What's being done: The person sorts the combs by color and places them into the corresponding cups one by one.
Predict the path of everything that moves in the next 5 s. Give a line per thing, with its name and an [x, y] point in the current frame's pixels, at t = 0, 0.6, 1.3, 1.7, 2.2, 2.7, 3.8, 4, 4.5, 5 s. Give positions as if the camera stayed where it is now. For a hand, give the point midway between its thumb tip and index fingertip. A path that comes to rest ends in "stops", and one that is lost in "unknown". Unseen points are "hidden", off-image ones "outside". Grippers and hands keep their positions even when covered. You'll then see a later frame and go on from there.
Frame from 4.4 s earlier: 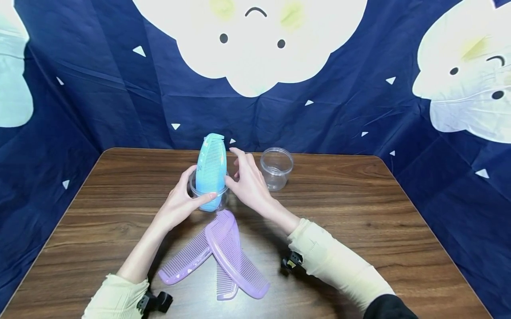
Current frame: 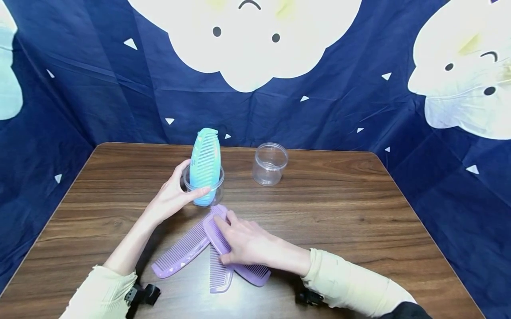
purple comb: [234, 253] [243, 248] [255, 237] [262, 221] [279, 202] [296, 183] [313, 157] [315, 151] [318, 142] [317, 134]
left hand: [191, 173] [191, 171] [196, 145] [207, 134] [232, 131] [256, 138] [264, 147] [264, 150] [263, 153] [261, 157]
right hand: [210, 240] [221, 233] [233, 223] [245, 205] [267, 184] [287, 166] [309, 136] [312, 131] [317, 121] [317, 115]

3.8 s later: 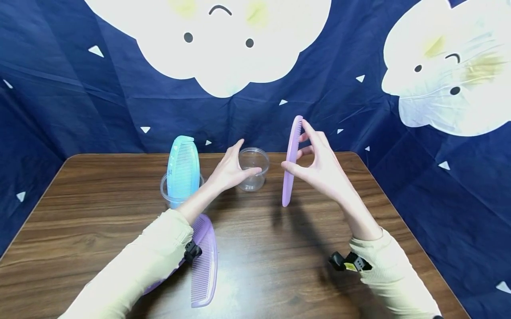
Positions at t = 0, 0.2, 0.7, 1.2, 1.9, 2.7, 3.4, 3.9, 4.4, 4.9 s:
purple comb: [291, 161] [293, 155] [296, 146] [294, 139] [279, 135] [258, 147] [243, 163] [236, 174] [232, 181] [226, 189]
clear plastic cup: [252, 169] [252, 169] [252, 169] [250, 173] [247, 182] [245, 191] [240, 196] [236, 200] [232, 204] [229, 204]
left hand: [244, 153] [245, 155] [244, 159] [242, 162] [240, 171] [237, 180] [233, 185] [230, 190] [227, 193] [224, 197]
right hand: [286, 140] [289, 135] [293, 126] [293, 119] [279, 116] [253, 131] [236, 148] [227, 162] [220, 171] [213, 180]

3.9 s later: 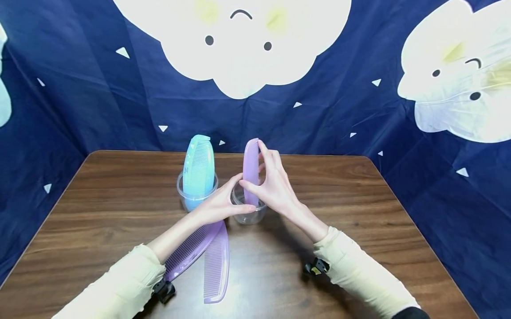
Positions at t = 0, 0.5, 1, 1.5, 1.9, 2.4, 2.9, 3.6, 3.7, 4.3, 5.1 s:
purple comb: [251, 174] [247, 181] [241, 188] stops
left hand: [243, 189] [241, 192] [239, 196] stops
right hand: [242, 161] [235, 171] [229, 179] [228, 182] [234, 185] [224, 217] [213, 260] [211, 273] [211, 274] stops

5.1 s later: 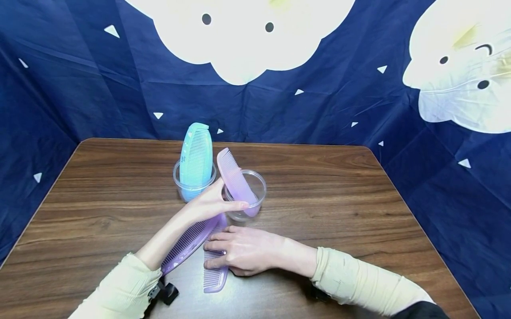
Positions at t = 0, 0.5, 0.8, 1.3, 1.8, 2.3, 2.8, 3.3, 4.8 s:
purple comb: [216, 249] [217, 253] [218, 253] [218, 255] [221, 259] [225, 260] [231, 251] [243, 226] [259, 160]
right hand: [210, 268] [208, 272] [208, 273] [210, 271] [215, 274] [220, 266] [228, 252] [239, 225] [259, 160]

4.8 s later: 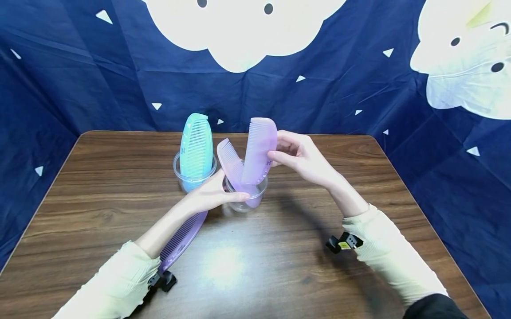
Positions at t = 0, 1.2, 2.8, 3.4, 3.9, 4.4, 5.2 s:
purple comb: [259, 151] [253, 171] stops
right hand: [259, 150] [250, 159] [205, 197] [189, 223] [184, 232] [183, 240] [179, 258]

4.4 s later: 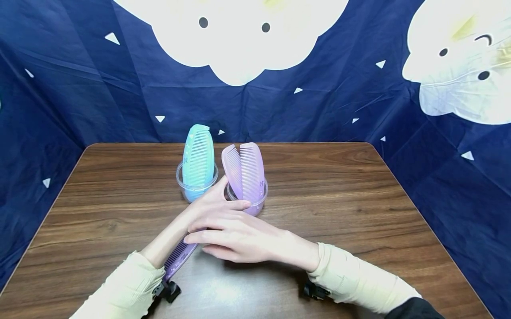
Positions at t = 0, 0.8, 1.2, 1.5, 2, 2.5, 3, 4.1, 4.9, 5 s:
purple comb: [184, 247] [184, 247] [184, 247] [183, 249] [183, 249] [185, 249] [188, 249] [199, 254] [206, 259] [208, 259]
right hand: [187, 247] [182, 266] [178, 266] [175, 261] [173, 261] [174, 260] [176, 260] [191, 256] [199, 262] [202, 262]

